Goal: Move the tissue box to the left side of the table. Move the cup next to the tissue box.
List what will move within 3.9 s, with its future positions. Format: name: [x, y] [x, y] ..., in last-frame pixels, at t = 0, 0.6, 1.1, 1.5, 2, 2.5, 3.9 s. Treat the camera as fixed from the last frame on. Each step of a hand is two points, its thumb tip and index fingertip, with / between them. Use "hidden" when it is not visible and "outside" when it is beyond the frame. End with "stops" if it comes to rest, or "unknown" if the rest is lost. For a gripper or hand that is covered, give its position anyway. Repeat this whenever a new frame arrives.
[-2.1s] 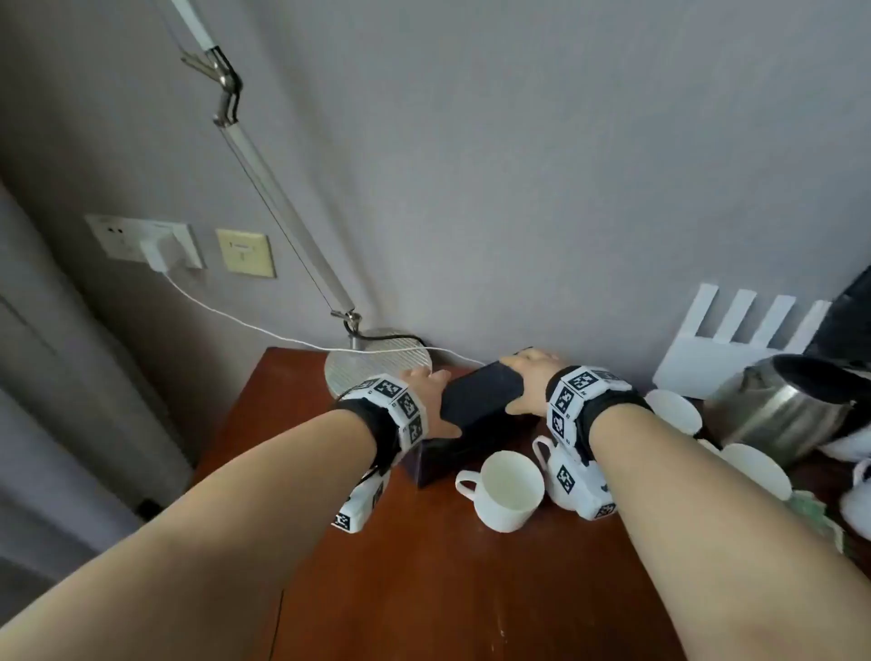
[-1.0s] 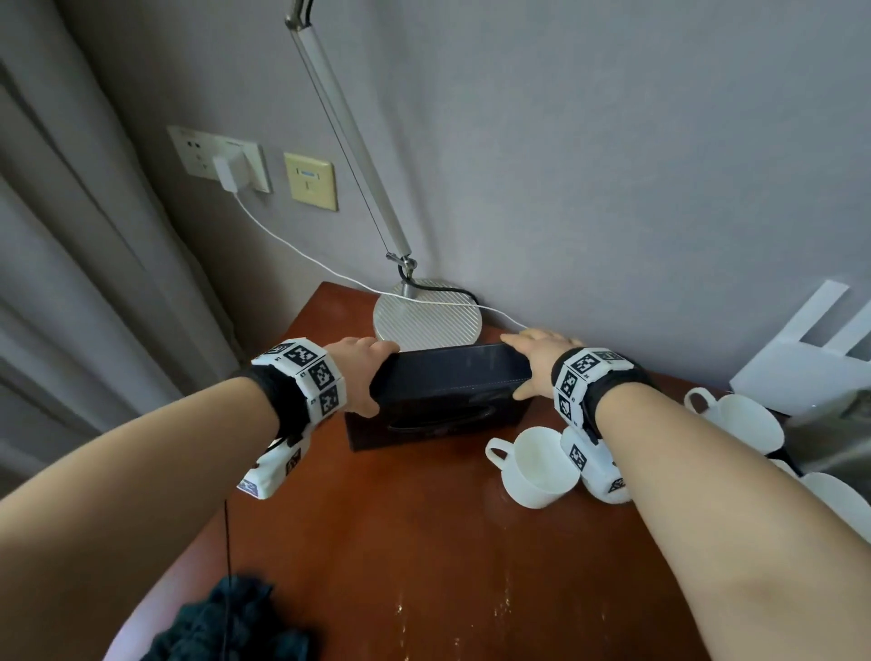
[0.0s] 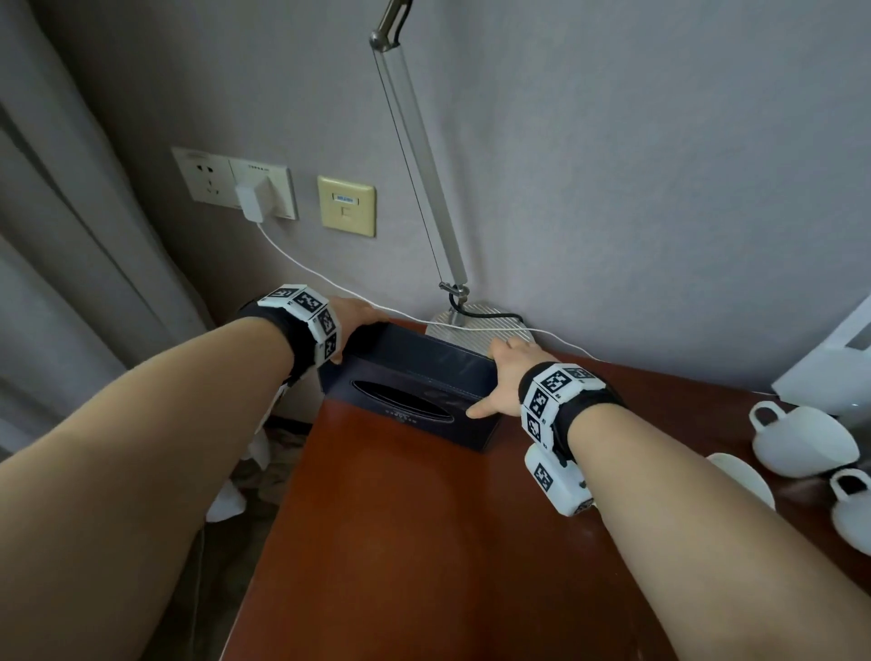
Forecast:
dark blue tissue box: [411, 386] [406, 376] [406, 375] [403, 363] stops
white cup: [742, 484] [742, 484] [742, 484] [742, 484] [742, 484] [772, 554] [338, 496]
white cup: hidden hidden hidden hidden [725, 498] [732, 502] [437, 490]
left hand: [334, 357]/[389, 311] [348, 348]/[389, 312] [353, 361]/[389, 314] [471, 407]/[496, 349] [683, 554]/[661, 455] [688, 552]/[675, 470] [310, 524]/[363, 441]
right hand: [467, 411]/[493, 355] [455, 391]/[448, 338] [455, 397]/[445, 343] [602, 428]/[604, 366] [725, 527]/[710, 443] [728, 530]/[711, 447] [425, 524]/[441, 456]

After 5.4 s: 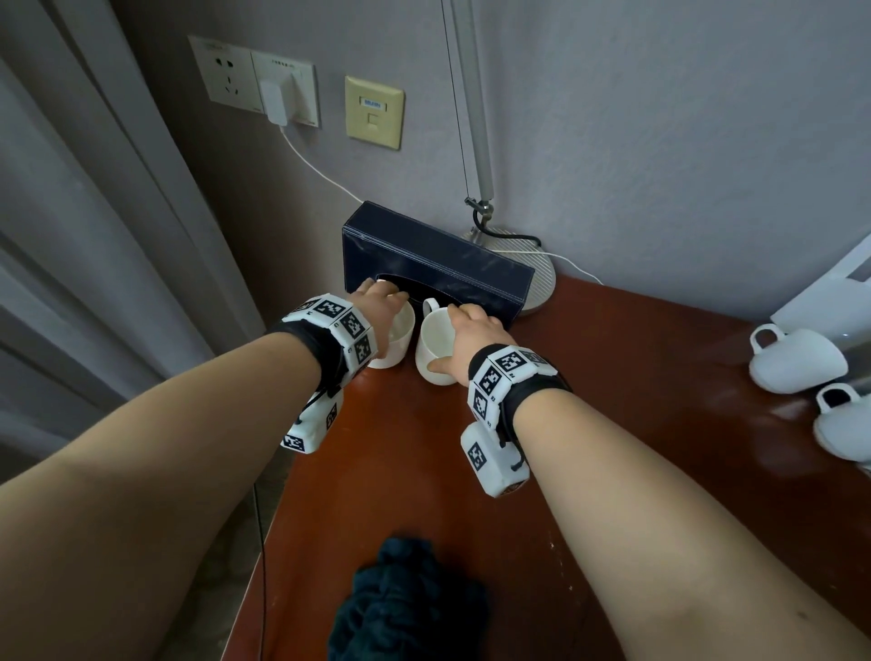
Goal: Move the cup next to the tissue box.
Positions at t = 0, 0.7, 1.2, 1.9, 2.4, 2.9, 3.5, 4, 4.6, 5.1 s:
white cup: [847, 427] [847, 427] [847, 427] [847, 427] [847, 427] [855, 411] [849, 444] outside [748, 479] [593, 510]
white cup: outside outside outside outside outside outside outside outside [829, 455] [721, 461]
left hand: [377, 350]/[402, 286] [540, 389]/[523, 294] [828, 544]/[782, 439] outside outside outside outside outside [835, 570]/[834, 444] [691, 628]/[679, 471]
right hand: [429, 365]/[450, 306] [599, 400]/[621, 325] outside outside outside outside outside outside outside [849, 580]/[820, 457]

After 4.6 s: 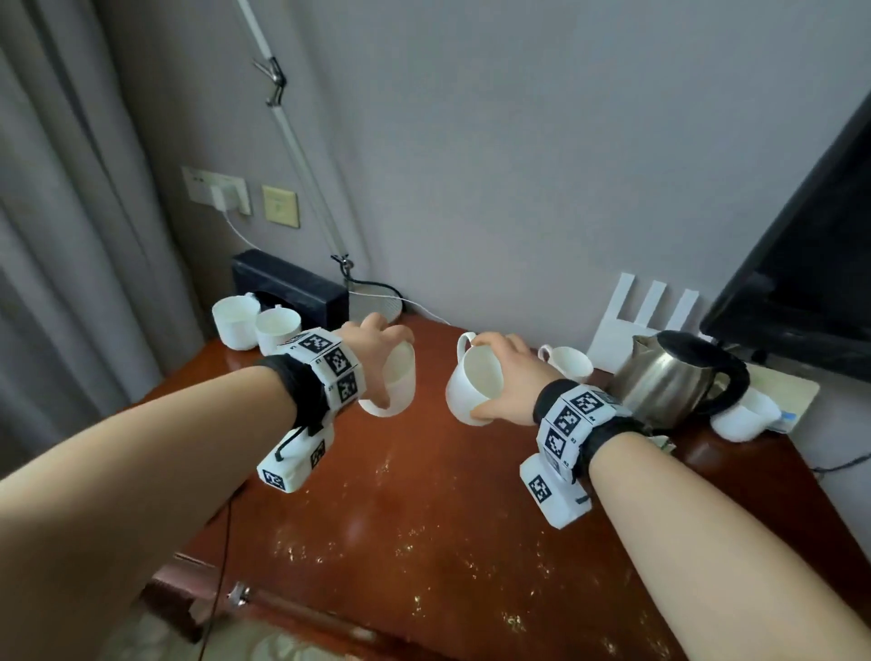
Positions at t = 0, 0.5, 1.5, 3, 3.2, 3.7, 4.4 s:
white cup: [389, 379] [258, 370] [190, 358] [202, 350] stops
white cup: [475, 384] [371, 368] [238, 371] [250, 358] stops
left hand: [383, 403]/[408, 339] [253, 396]/[277, 325] [166, 363]/[211, 326] [273, 366]/[284, 317] [346, 389]/[353, 337] [491, 448]/[499, 386] [570, 407]/[576, 360]
right hand: [476, 410]/[473, 343] [371, 396]/[362, 326] [219, 383]/[234, 338] [321, 367]/[361, 336] [405, 398]/[445, 366] [551, 456]/[586, 419] [676, 414]/[696, 384]

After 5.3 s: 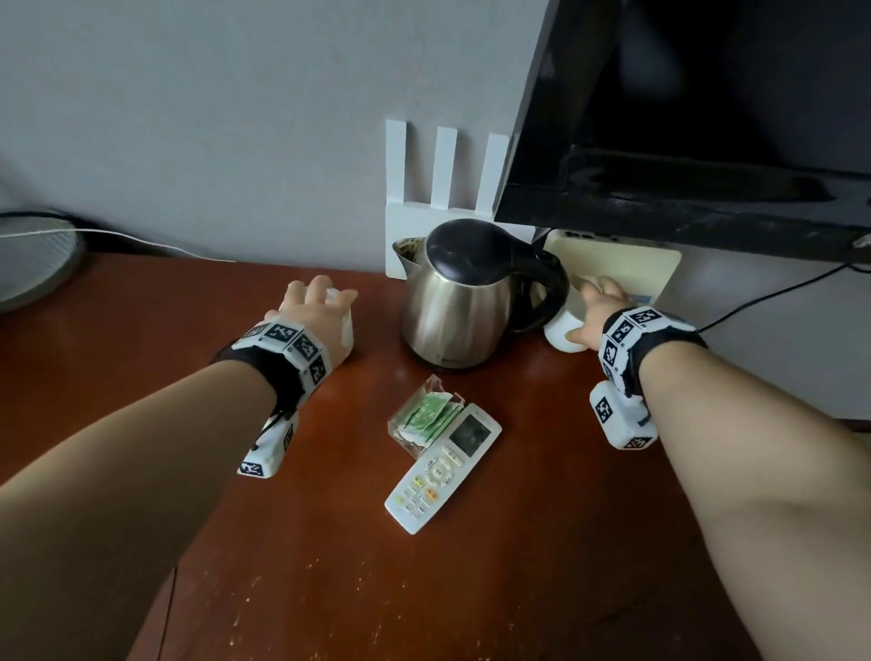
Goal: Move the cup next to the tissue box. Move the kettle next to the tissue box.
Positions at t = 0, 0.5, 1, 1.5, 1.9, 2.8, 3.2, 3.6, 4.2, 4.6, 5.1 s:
white cup: [333, 324] [334, 356] [327, 384] outside outside outside outside outside outside stops
white cup: [572, 323] [566, 338] [591, 380] [208, 481] outside outside outside outside outside stops
left hand: [335, 335]/[350, 287] [318, 382]/[349, 316] [318, 418]/[346, 330] outside outside outside outside outside outside outside outside
right hand: [573, 335]/[577, 277] [563, 345]/[573, 297] [584, 407]/[604, 336] [149, 560]/[186, 389] outside outside outside outside outside outside outside/[53, 488]

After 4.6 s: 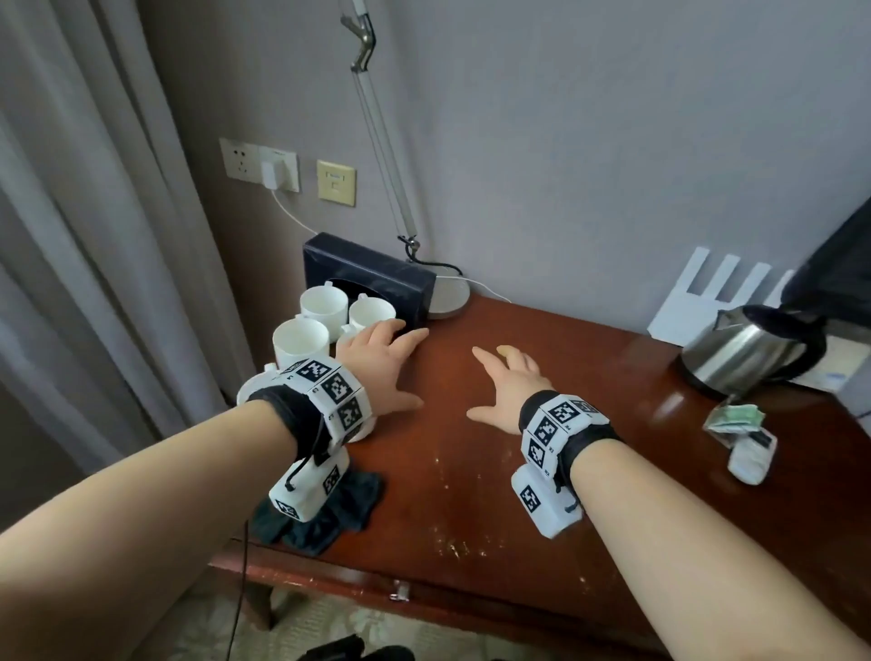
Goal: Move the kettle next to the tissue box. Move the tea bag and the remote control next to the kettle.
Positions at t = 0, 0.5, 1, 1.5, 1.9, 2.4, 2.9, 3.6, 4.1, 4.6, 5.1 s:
steel kettle with black handle: [746, 352] [746, 352] [746, 352] [746, 352] [736, 353] [727, 340] [636, 303] [495, 304] stops
left hand: [426, 396]/[426, 321] [652, 421]/[651, 346] [722, 373]/[722, 313] [752, 345]/[738, 303] [734, 330]/[730, 316] [721, 316]/[722, 306] [622, 278]/[629, 258] [481, 268]/[482, 264] [475, 270]/[480, 266] [494, 287]/[482, 261] [650, 332]/[649, 278]
right hand: [467, 408]/[474, 344] [722, 438]/[726, 374] [822, 409]/[836, 356] [838, 368]/[839, 331] [813, 345]/[801, 326] [808, 333]/[799, 317] [716, 286]/[708, 270] [552, 288]/[549, 273] [549, 292]/[544, 277] [554, 294]/[550, 271] [700, 324]/[694, 294]

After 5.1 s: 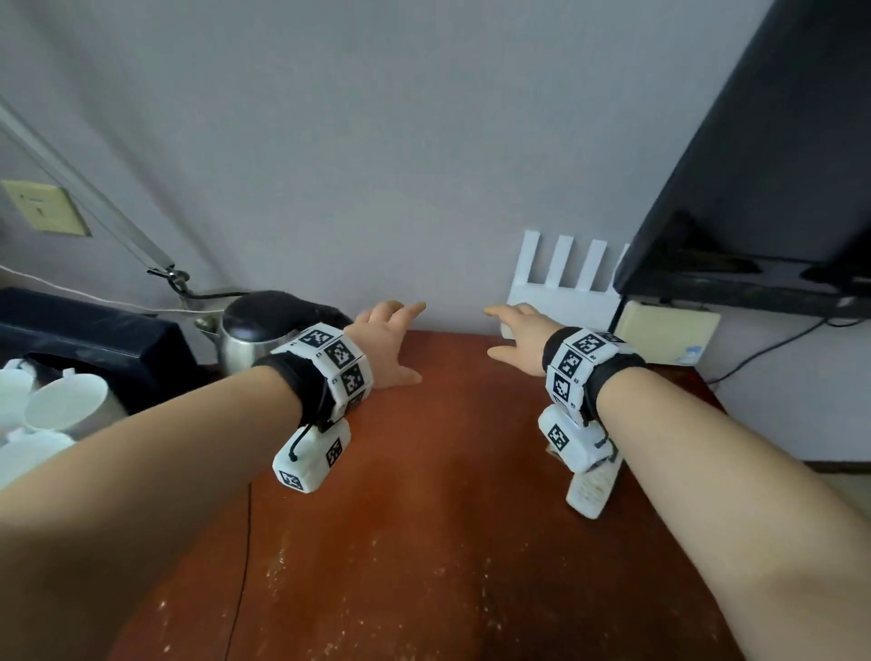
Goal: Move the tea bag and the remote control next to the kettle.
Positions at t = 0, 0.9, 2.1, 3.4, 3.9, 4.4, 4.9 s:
clear holder of green tea bags: hidden [580, 433] [464, 436] [188, 468] [185, 491] [155, 498] [116, 507]
white remote control: [593, 487] [600, 471] [555, 451] [229, 467] [217, 487] [204, 491] [175, 514]
left hand: [421, 375]/[420, 298] [570, 463]/[579, 404] [474, 472]/[448, 399] [186, 474]/[177, 429] [186, 509]/[204, 431] [179, 495]/[205, 418] [74, 590]/[91, 506]
right hand: [488, 349]/[486, 308] [601, 474]/[578, 452] [555, 476]/[562, 443] [223, 503]/[251, 458] [221, 506]/[240, 468] [221, 502]/[235, 462] [173, 561]/[187, 539]

